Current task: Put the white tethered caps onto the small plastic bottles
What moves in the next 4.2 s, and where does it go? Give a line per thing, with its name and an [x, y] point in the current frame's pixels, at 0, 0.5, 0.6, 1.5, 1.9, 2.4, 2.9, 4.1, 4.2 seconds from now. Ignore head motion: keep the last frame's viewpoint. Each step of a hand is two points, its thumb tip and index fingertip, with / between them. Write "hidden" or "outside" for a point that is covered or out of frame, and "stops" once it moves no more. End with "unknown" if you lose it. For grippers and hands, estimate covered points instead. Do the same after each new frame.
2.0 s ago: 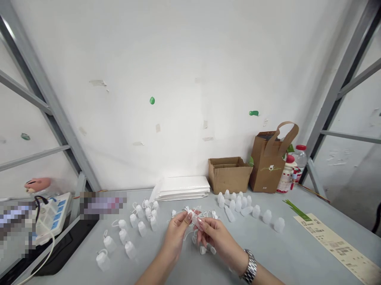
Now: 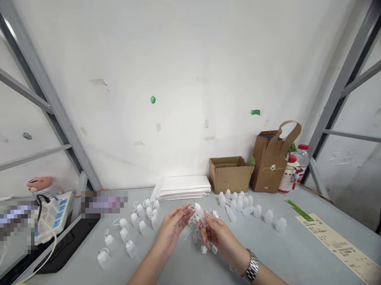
small translucent plastic bottle: [201, 216] [200, 216] [199, 218] [197, 227] [196, 226] [197, 226] [197, 224] stops
white nozzle cap: [197, 207] [196, 207] [194, 211] [190, 220] [190, 220] [191, 222] [191, 218] stops
thin white cap tether: [192, 208] [190, 211] [189, 210] [182, 219] [182, 218] [185, 220] [185, 220] [187, 216] [187, 217]
left hand: [186, 207]/[189, 205] [179, 206]/[180, 200] [178, 204]/[180, 198] [184, 207]/[187, 203] [184, 207]/[187, 205] [187, 208]/[189, 207] [186, 208]/[189, 204] [187, 208]/[192, 209] [188, 209]/[193, 211]
right hand: [206, 211]/[199, 227] [204, 212]/[200, 227] [202, 214]/[200, 230] [196, 224]/[198, 241] [197, 223]/[198, 241] [196, 224]/[199, 240] stops

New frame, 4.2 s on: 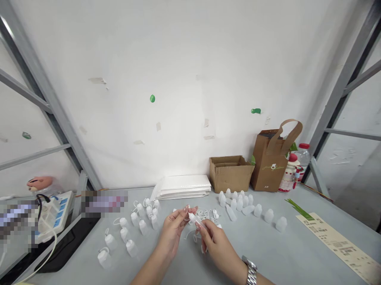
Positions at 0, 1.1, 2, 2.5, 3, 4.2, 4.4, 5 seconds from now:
small translucent plastic bottle: [198, 222] [187, 192] [164, 206] stops
white nozzle cap: [192, 216] [186, 188] [163, 202] stops
small translucent plastic bottle: [222, 200] hidden hidden [223, 200] [223, 201] [200, 221] [201, 221] [202, 223]
left hand: [188, 208]/[193, 210] [193, 227]/[198, 213] [179, 209]/[180, 202] [185, 211]/[187, 208] [190, 224]/[197, 220] [195, 213]/[195, 209] [194, 213]/[197, 210] [197, 217]/[201, 213]
right hand: [198, 223]/[201, 237] [185, 194]/[187, 194] [202, 199]/[200, 193] [224, 196]/[225, 195] [217, 201]/[218, 202] [198, 224]/[198, 228] [198, 222]/[199, 225] [199, 226]/[198, 224]

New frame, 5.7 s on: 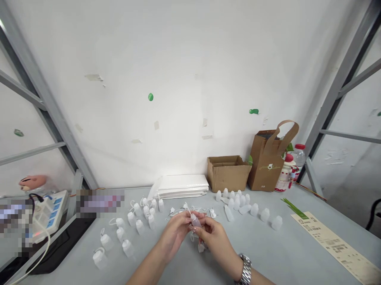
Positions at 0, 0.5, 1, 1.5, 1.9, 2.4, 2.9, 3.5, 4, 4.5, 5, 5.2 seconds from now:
small translucent plastic bottle: [196, 222] [199, 221] [198, 221] [198, 222] [197, 225] [197, 223] [196, 222] [193, 225] [201, 212] [200, 215] [197, 222] [196, 222]
thin white cap tether: [189, 211] [190, 210] [189, 208] [189, 209] [188, 210] [189, 207] [188, 205] [185, 208] [194, 197] [193, 199] [188, 211] [186, 211]
left hand: [193, 219]/[202, 214] [195, 214]/[198, 212] [191, 214]/[198, 207] [191, 215]/[199, 207] [191, 216]/[199, 209] [190, 216]/[199, 209] [189, 216]/[198, 208] [190, 216]/[198, 207] [183, 214]/[180, 208] [178, 214]/[182, 217] [187, 210]/[190, 211] [188, 210]/[190, 211]
right hand: [192, 227]/[193, 229] [194, 223]/[196, 225] [196, 226]/[196, 223] [200, 226]/[194, 222] [201, 228]/[195, 222] [195, 229]/[198, 228] [194, 229]/[196, 229] [190, 231]/[193, 232] [199, 216]/[200, 219] [198, 220]/[200, 219] [197, 229]/[195, 225] [198, 229]/[196, 225]

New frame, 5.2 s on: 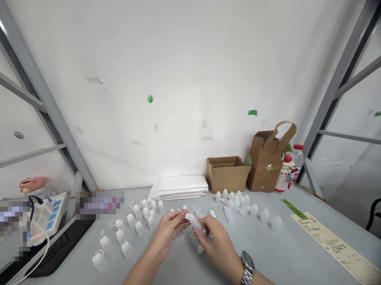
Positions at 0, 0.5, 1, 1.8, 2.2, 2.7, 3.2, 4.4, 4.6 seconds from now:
thin white cap tether: [185, 212] [182, 212] [188, 208] [192, 212] [191, 211] [193, 219] [192, 212] [181, 215] [181, 215]
white nozzle cap: [188, 216] [188, 218] [190, 216] [192, 216] [191, 216] [194, 223] [191, 216] [188, 215] [188, 214]
left hand: [187, 211]/[189, 212] [188, 211]/[188, 210] [189, 213]/[188, 209] [192, 215]/[190, 211] [190, 213]/[188, 210] [195, 220]/[194, 226] [191, 213]/[191, 216] [180, 208]/[183, 203] [182, 208]/[185, 203]
right hand: [198, 231]/[195, 227] [200, 229]/[195, 227] [196, 225]/[195, 228] [201, 214]/[195, 235] [196, 219]/[198, 230] [201, 213]/[203, 223] [200, 223]/[199, 224] stops

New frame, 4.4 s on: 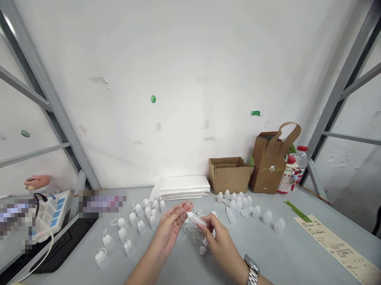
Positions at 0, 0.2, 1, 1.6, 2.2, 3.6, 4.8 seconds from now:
small translucent plastic bottle: [199, 221] [199, 221] [200, 222] [200, 219] [168, 212] [161, 215] [161, 215]
thin white cap tether: [183, 215] [183, 215] [185, 216] [191, 211] hidden hidden hidden
white nozzle cap: [190, 215] [191, 215] [192, 217] [193, 214] [169, 207] [161, 211] [161, 211]
small translucent plastic bottle: [220, 197] [220, 197] [220, 197] [220, 197] [220, 197] [220, 197] [192, 235]
left hand: [182, 208]/[185, 203] [184, 208]/[187, 204] [187, 207]/[188, 200] [189, 208]/[194, 206] [205, 249]/[208, 251] [187, 225]/[183, 209] [177, 216]/[181, 217]
right hand: [200, 223]/[200, 228] [201, 223]/[201, 226] [201, 226]/[202, 230] [204, 221]/[200, 217] [169, 215]/[174, 216] [219, 195]/[220, 197] [190, 240]/[188, 239]

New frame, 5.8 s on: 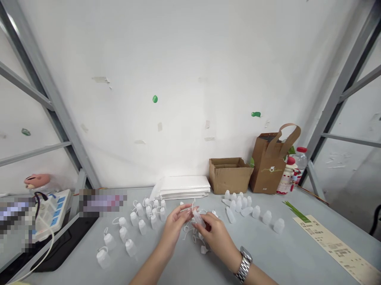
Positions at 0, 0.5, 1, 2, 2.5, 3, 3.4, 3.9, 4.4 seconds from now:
thin white cap tether: [193, 205] [192, 213] [189, 212] [189, 213] [188, 212] [190, 209] [188, 209] [185, 209] [187, 206]
left hand: [191, 209]/[192, 204] [192, 215]/[197, 208] [192, 212]/[196, 204] [193, 215]/[200, 210] [194, 219]/[199, 213] [197, 220]/[201, 206] [196, 215]/[199, 208] [190, 217]/[198, 207] [189, 214]/[199, 205]
right hand: [196, 223]/[198, 229] [195, 224]/[193, 219] [198, 224]/[196, 218] [199, 222]/[197, 221] [200, 224]/[196, 222] [199, 223]/[195, 219] [195, 224]/[193, 223] [198, 226]/[195, 227] [194, 227]/[196, 233]

